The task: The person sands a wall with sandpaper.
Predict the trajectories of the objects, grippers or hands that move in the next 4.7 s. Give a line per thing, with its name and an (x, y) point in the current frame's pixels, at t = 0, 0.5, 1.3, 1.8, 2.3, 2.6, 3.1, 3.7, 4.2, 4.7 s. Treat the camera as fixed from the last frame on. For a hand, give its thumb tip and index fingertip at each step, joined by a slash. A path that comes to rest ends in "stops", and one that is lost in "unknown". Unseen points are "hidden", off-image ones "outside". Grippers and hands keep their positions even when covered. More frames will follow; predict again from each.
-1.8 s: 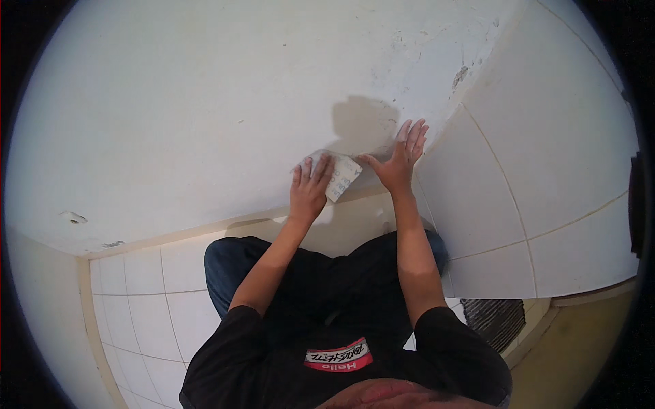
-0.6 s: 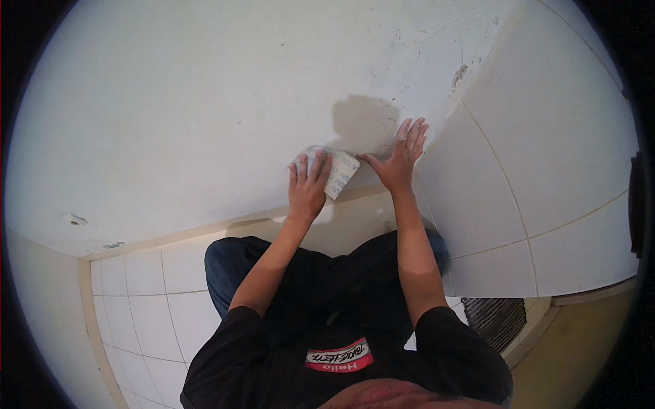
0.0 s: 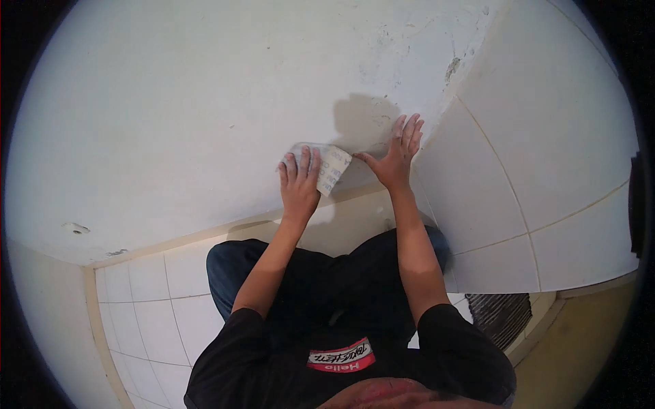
folded white sandpaper sheet: (318, 167) (333, 178) (327, 174) (315, 165) (329, 176) (306, 162) (329, 179) (322, 170) (317, 168) (331, 176)
left hand: (311, 177)/(314, 151) (322, 187)/(335, 166) (313, 185)/(323, 161) (306, 174)/(309, 148) (317, 187)/(330, 165) (305, 173)/(306, 147) (319, 189)/(332, 168) (312, 180)/(321, 155) (313, 179)/(314, 155) (320, 187)/(331, 165)

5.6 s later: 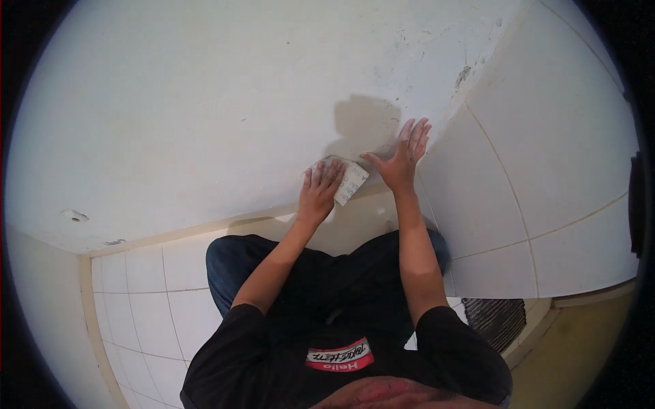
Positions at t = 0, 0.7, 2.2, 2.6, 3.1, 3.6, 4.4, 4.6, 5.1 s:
folded white sandpaper sheet: (340, 178) (327, 165) (325, 164) (328, 164) (333, 169) (337, 172) (319, 160) (337, 173) (308, 155)
left hand: (328, 188)/(342, 167) (317, 175)/(325, 150) (317, 175)/(324, 150) (317, 176)/(325, 149) (320, 179)/(332, 156) (324, 181)/(338, 158) (312, 170)/(316, 144) (325, 183)/(339, 161) (307, 166)/(305, 139)

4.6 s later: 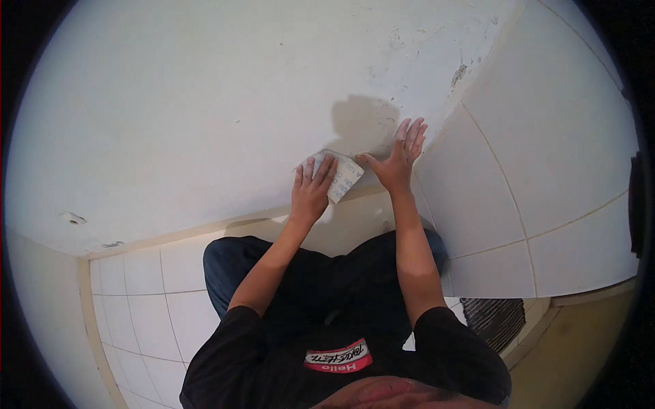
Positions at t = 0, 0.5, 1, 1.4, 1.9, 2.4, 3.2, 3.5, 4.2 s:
folded white sandpaper sheet: (333, 173) (302, 156) (336, 183) (318, 165) (336, 182) (311, 160) (321, 168) (310, 160) (321, 168)
left hand: (320, 184)/(334, 161) (302, 167)/(300, 139) (325, 194)/(339, 172) (308, 175)/(316, 150) (324, 193)/(337, 173) (309, 171)/(308, 146) (310, 178)/(319, 153) (305, 172)/(306, 145) (312, 178)/(324, 155)

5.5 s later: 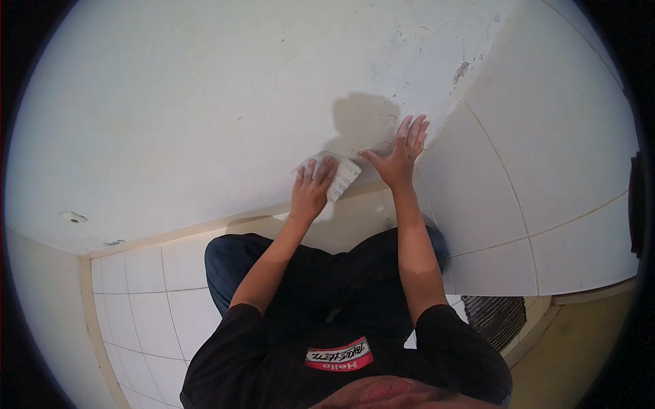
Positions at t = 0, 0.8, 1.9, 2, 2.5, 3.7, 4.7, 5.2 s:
folded white sandpaper sheet: (332, 173) (322, 164) (335, 176) (336, 177) (318, 159) (331, 171) (335, 178) (327, 164)
left hand: (317, 183)/(331, 160) (317, 175)/(322, 150) (321, 184)/(336, 162) (324, 188)/(340, 166) (311, 171)/(317, 144) (319, 182)/(333, 159) (323, 189)/(337, 167) (316, 176)/(328, 149)

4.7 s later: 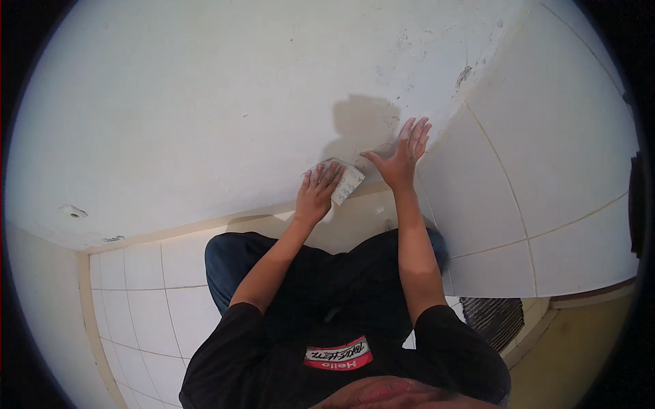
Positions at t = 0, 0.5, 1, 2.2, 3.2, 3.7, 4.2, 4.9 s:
folded white sandpaper sheet: (337, 179) (329, 165) (338, 177) (346, 180) (394, 156) (372, 152) (398, 155) (382, 158)
left hand: (325, 189)/(339, 167) (318, 176)/(330, 149) (328, 188)/(342, 167) (341, 190)/(349, 182) (330, 165)/(335, 141) (333, 166)/(336, 143) (328, 168)/(331, 147) (326, 168)/(330, 148)

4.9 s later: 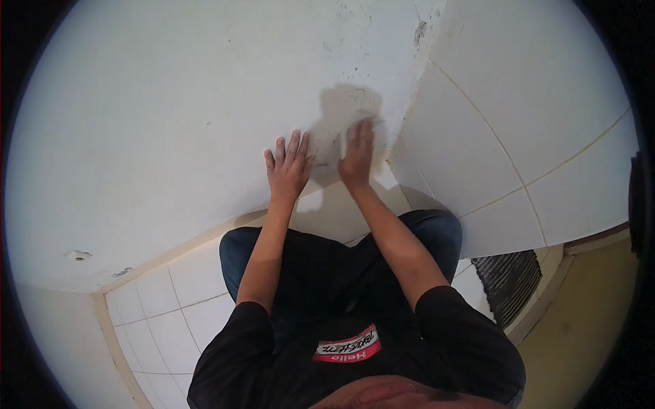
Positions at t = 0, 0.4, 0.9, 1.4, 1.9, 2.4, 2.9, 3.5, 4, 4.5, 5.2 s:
folded white sandpaper sheet: (361, 134) (355, 137) (378, 128) (331, 148) (374, 130) (349, 138) (362, 133) (345, 139) (362, 134) (339, 139) (343, 138)
right hand: (345, 154)/(347, 123) (345, 155)/(353, 125) (364, 146)/(374, 115) (329, 165)/(322, 140) (365, 147)/(377, 117) (345, 157)/(342, 127) (353, 151)/(360, 121) (341, 158)/(337, 131) (353, 152)/(361, 122) (339, 159)/(332, 132) (342, 157)/(338, 127)

